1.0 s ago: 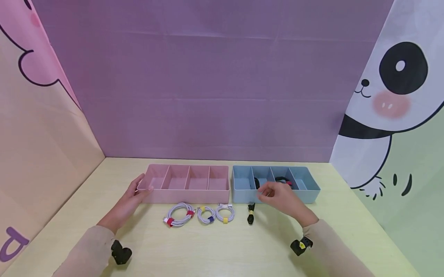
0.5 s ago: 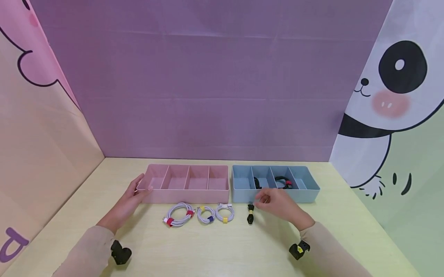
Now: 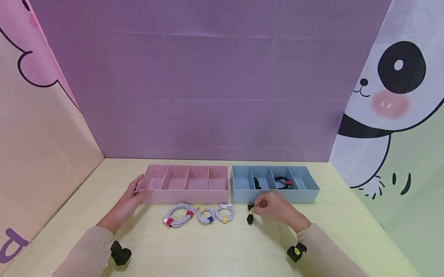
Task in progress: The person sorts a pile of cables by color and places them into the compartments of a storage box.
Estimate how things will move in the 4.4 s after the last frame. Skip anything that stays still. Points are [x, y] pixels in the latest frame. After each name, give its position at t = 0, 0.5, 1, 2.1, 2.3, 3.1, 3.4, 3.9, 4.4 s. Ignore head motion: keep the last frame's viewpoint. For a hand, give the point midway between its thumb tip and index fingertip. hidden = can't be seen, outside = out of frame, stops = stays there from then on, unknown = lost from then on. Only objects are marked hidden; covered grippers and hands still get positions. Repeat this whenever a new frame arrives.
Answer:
black bundled cable with yellow tie: [250, 213] [250, 214] [249, 213] [250, 212] [250, 211] [251, 201] [251, 197] [250, 191] [249, 183]
right hand: [247, 207] [245, 211] [243, 212] [244, 211] [244, 210] [245, 201] [245, 198] [244, 192] [243, 185]

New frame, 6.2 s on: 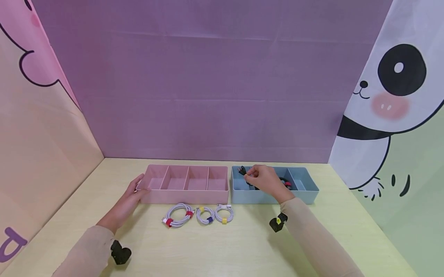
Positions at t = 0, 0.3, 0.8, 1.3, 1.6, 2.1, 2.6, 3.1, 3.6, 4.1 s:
black bundled cable with yellow tie: [246, 176] [243, 183] [238, 188] stops
right hand: [239, 177] [239, 177] [238, 178] [238, 180] [237, 182] [236, 189] [232, 197] [227, 205] [224, 210] [224, 212]

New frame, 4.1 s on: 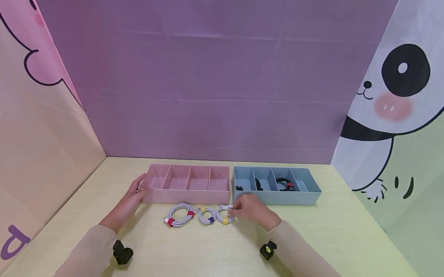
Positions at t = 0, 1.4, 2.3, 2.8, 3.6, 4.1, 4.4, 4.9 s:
white coiled cable with yellow tie: [225, 215] [227, 216] [224, 206] [222, 198] [220, 189] [219, 185] [219, 182] [220, 180]
right hand: [225, 212] [226, 208] [224, 199] [223, 193] [220, 183] [219, 180] [219, 178] [220, 176]

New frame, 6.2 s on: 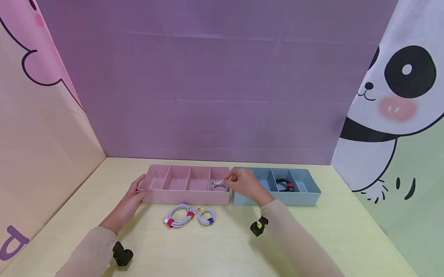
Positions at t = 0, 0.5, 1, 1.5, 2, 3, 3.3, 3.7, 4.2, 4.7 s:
right hand: [218, 180] [217, 184] [214, 190] [211, 195] [206, 203] [201, 211] [203, 217] [205, 215] stops

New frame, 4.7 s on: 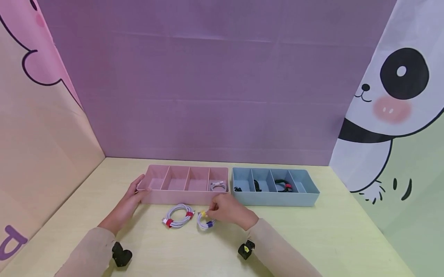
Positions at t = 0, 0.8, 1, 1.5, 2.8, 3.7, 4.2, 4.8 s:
white coiled cable with yellow and blue ties: [205, 221] [203, 209] [204, 208] [202, 198] [201, 184] [198, 181] [198, 187] [198, 187]
right hand: [204, 212] [202, 203] [203, 201] [203, 193] [201, 180] [197, 177] [196, 179] [195, 182]

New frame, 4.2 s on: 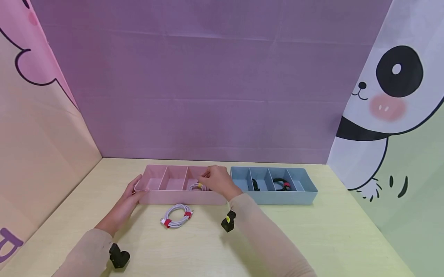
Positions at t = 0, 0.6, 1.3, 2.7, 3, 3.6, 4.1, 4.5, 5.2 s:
right hand: [194, 179] [193, 182] [188, 191] [179, 208] stops

